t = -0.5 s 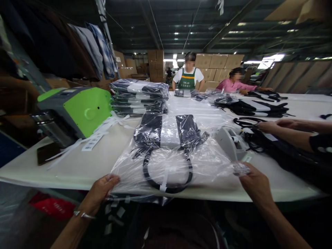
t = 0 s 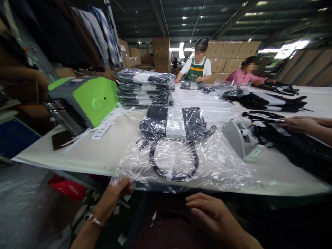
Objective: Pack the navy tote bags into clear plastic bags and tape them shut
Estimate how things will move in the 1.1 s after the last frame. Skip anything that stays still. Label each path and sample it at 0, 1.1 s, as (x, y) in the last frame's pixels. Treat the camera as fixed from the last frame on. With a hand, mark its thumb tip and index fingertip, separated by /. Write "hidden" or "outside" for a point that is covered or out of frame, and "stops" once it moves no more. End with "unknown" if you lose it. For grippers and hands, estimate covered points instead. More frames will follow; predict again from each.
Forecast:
left hand: (129, 176)/(130, 182) (164, 171)/(169, 170)
right hand: (195, 207)/(188, 207) (170, 173)/(172, 173)

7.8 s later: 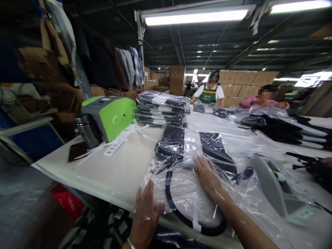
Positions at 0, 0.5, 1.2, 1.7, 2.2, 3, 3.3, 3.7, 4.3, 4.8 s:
left hand: (160, 202)/(153, 184) (138, 239)/(129, 219) (130, 206)/(129, 214) (142, 173)/(154, 165) (159, 164)/(165, 162) (160, 170)/(158, 171) (160, 161)/(157, 166) (174, 158)/(173, 158) (186, 160)/(183, 161) (187, 161)/(182, 161)
right hand: (200, 168)/(195, 159) (244, 210)/(247, 192) outside/(138, 204) (158, 190)/(153, 193) (188, 183)/(189, 188) (176, 169)/(174, 179) (188, 161)/(189, 165) (193, 162)/(191, 163) (239, 164)/(238, 162) (298, 186)/(300, 197)

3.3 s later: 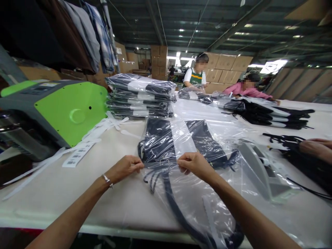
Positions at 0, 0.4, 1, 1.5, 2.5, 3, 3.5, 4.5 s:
left hand: (144, 164)/(140, 172) (161, 159)/(160, 158) (175, 158)/(172, 159) (177, 158)/(171, 159) (175, 158)/(172, 159) (175, 159)/(173, 159) (174, 159)/(173, 159) (147, 152)/(138, 148)
right hand: (178, 162)/(179, 166) (183, 160)/(181, 161) (233, 158)/(230, 155) (283, 171)/(284, 181) (306, 207)/(309, 212) (181, 161)/(187, 164) (185, 161)/(193, 159) (211, 157)/(216, 145)

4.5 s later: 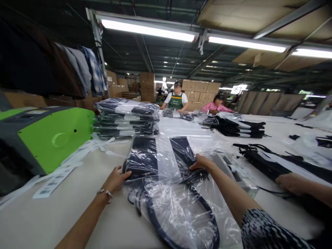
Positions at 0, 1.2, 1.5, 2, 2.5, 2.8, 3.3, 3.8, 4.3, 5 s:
bundle of navy tote bags with white band: (166, 162) (148, 169) stops
clear plastic bag: (170, 183) (144, 175) (145, 175) (143, 192) (142, 199) (143, 194) (142, 194) (144, 201) (139, 210) (136, 208)
left hand: (131, 171)/(123, 167) (169, 199)/(170, 179) (168, 202)/(171, 182) (157, 213)/(160, 202) outside/(171, 248) outside outside outside outside outside
right hand: (191, 170)/(195, 158) (173, 151)/(178, 144) (180, 158)/(182, 150) (193, 202)/(184, 193) (193, 234)/(184, 225) (181, 222)/(171, 215) (175, 216)/(172, 218) outside outside outside

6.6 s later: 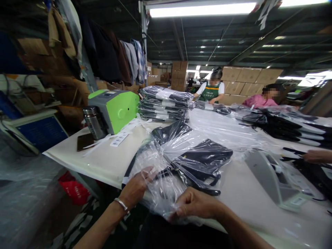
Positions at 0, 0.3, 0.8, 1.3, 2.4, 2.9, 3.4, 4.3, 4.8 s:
clear plastic bag: (174, 163) (173, 159) (173, 158) (171, 157) (172, 155) (174, 153) (177, 154) (175, 156) (173, 155)
left hand: (144, 181)/(157, 172) (144, 184)/(153, 183) (155, 180)/(160, 194) (138, 191)/(137, 191) (128, 177)/(126, 184) (142, 160)/(141, 158) (164, 150)/(163, 151) stops
right hand: (178, 216)/(172, 217) (170, 219)/(164, 219) (165, 200)/(163, 209) (164, 162)/(165, 165) (166, 154)/(167, 157) (166, 154)/(168, 157) (166, 154)/(168, 158) (166, 155)/(168, 158) (196, 180)/(194, 171)

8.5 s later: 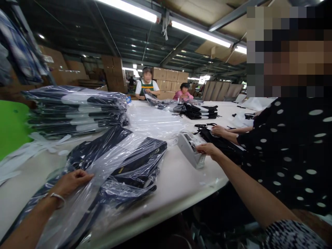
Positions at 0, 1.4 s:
clear plastic bag: (104, 175) (77, 189)
left hand: (94, 174)/(85, 181) (43, 216)/(46, 218)
right hand: (195, 147)/(198, 149) (74, 190)/(68, 183)

